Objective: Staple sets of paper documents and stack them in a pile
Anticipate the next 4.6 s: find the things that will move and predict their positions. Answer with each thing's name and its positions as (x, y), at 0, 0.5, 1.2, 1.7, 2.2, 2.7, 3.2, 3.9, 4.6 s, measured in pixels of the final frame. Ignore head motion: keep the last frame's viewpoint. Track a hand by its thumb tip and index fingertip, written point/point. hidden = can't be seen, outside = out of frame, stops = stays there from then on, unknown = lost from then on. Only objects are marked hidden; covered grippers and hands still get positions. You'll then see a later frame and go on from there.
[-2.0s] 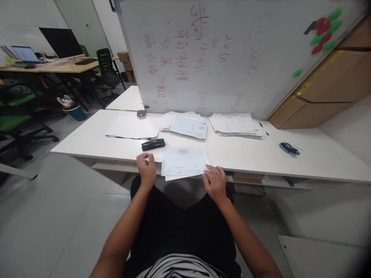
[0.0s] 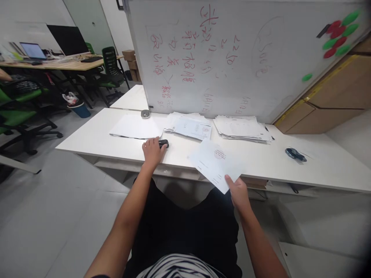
black stapler: (158, 144) (162, 152) (162, 152) (162, 153) (162, 152) (162, 153) (162, 152) stops
paper set with red seal on cover: (217, 164) (195, 168) (190, 168) (184, 168) (184, 169) (207, 170) (216, 170) (237, 126) (238, 124)
left hand: (166, 145)/(161, 137) (166, 154)/(165, 148) (167, 155)/(167, 150) (170, 150)/(168, 152) (168, 150)/(167, 152) (170, 156)/(167, 149) (170, 156)/(167, 149) (170, 154)/(166, 147) (169, 153)/(165, 147)
right hand: (226, 175)/(225, 172) (209, 175)/(206, 172) (203, 172)/(201, 170) (198, 172)/(196, 170) (198, 175)/(196, 171) (223, 176)/(219, 174) (230, 177)/(228, 176) (250, 120)/(262, 114) (199, 141)/(200, 132)

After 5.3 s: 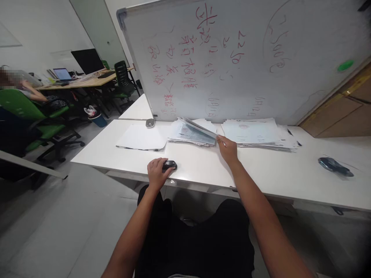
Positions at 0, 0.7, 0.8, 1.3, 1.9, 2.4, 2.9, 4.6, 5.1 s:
right hand: (217, 138)/(215, 135) (205, 149)/(207, 140) (206, 147)/(209, 138) (203, 146)/(209, 137) (209, 142)/(210, 136) (204, 144)/(207, 141) stops

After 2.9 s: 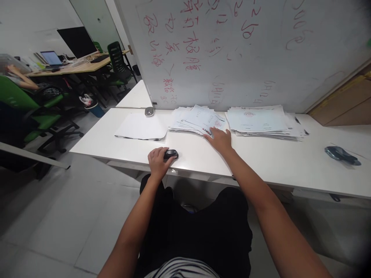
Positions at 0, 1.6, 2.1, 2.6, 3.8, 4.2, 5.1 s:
paper set with printed table and black logo: (203, 121) (203, 119) (203, 119) (203, 119) (206, 148) (208, 157) (204, 164)
right hand: (205, 135)/(210, 129) (205, 135)/(209, 129) (205, 134)/(208, 129) (205, 134)/(208, 129) (226, 149)/(224, 142) (220, 162)/(220, 156) (214, 169)/(217, 163)

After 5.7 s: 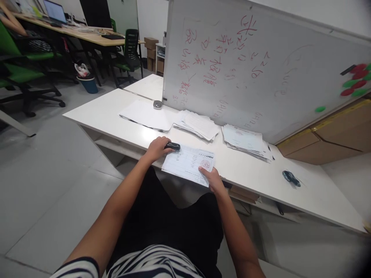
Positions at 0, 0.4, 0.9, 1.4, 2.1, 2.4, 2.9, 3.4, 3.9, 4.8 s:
paper set with printed table and black logo: (189, 164) (188, 165) (189, 162) (189, 163) (189, 163) (189, 163) (187, 164) (190, 164) (220, 167) (243, 137)
left hand: (173, 150)/(170, 144) (176, 152)/(172, 145) (188, 137)/(184, 131) (188, 138)/(184, 135) (187, 137)/(181, 134) (186, 135)/(182, 134) (187, 135)/(183, 136) (179, 151)/(177, 140) (177, 148)/(172, 141) (172, 148)/(170, 139)
right hand: (200, 167)/(200, 163) (204, 164)/(208, 160) (205, 158)/(205, 153) unknown

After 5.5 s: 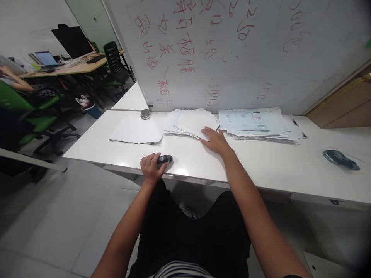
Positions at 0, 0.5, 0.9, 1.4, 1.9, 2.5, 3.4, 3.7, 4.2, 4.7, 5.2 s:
paper set with red seal on cover: (197, 124) (201, 115) (201, 112) (192, 124) (190, 127) (184, 126) (198, 179) (209, 160) (194, 159) (183, 150) (209, 177)
left hand: (165, 162)/(160, 154) (166, 162)/(160, 154) (166, 162)/(160, 154) (166, 162)/(160, 154) (166, 162)/(159, 154) (167, 162)/(161, 153) (186, 182)/(186, 177) (188, 170)/(185, 160) (182, 164)/(178, 157) (181, 170)/(179, 163) (175, 172)/(166, 162)
right hand: (202, 140)/(201, 131) (213, 127)/(210, 126) (213, 124)/(213, 128) (203, 130)/(206, 138) (194, 138)/(195, 136) (204, 138)/(199, 131) (220, 201)/(216, 189) (222, 172)/(227, 162) (206, 168)/(213, 155) (210, 191)/(219, 173) (225, 196)/(227, 188)

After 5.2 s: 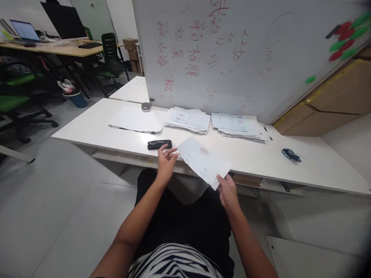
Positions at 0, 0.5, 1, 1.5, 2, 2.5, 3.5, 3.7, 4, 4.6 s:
paper set with red seal on cover: (204, 161) (198, 172) (192, 179) (196, 177) (201, 157) (198, 147) (195, 162) (190, 161) (193, 160) (185, 162)
left hand: (178, 154)/(169, 146) (172, 165)/(171, 164) (181, 173)/(182, 171) (183, 176)/(183, 170) (186, 157)/(184, 154) (186, 148)/(186, 146) (167, 149)/(163, 142) (166, 149)/(164, 144) (166, 147)/(164, 144) (169, 146)/(165, 147)
right hand: (217, 175)/(218, 170) (219, 178)/(217, 173) (211, 178)/(207, 176) (210, 188)/(208, 181) (210, 170)/(209, 169) (207, 160)/(207, 155) (205, 174)/(203, 178) (201, 173)/(199, 175) (205, 173)/(203, 175) (198, 171)/(197, 171)

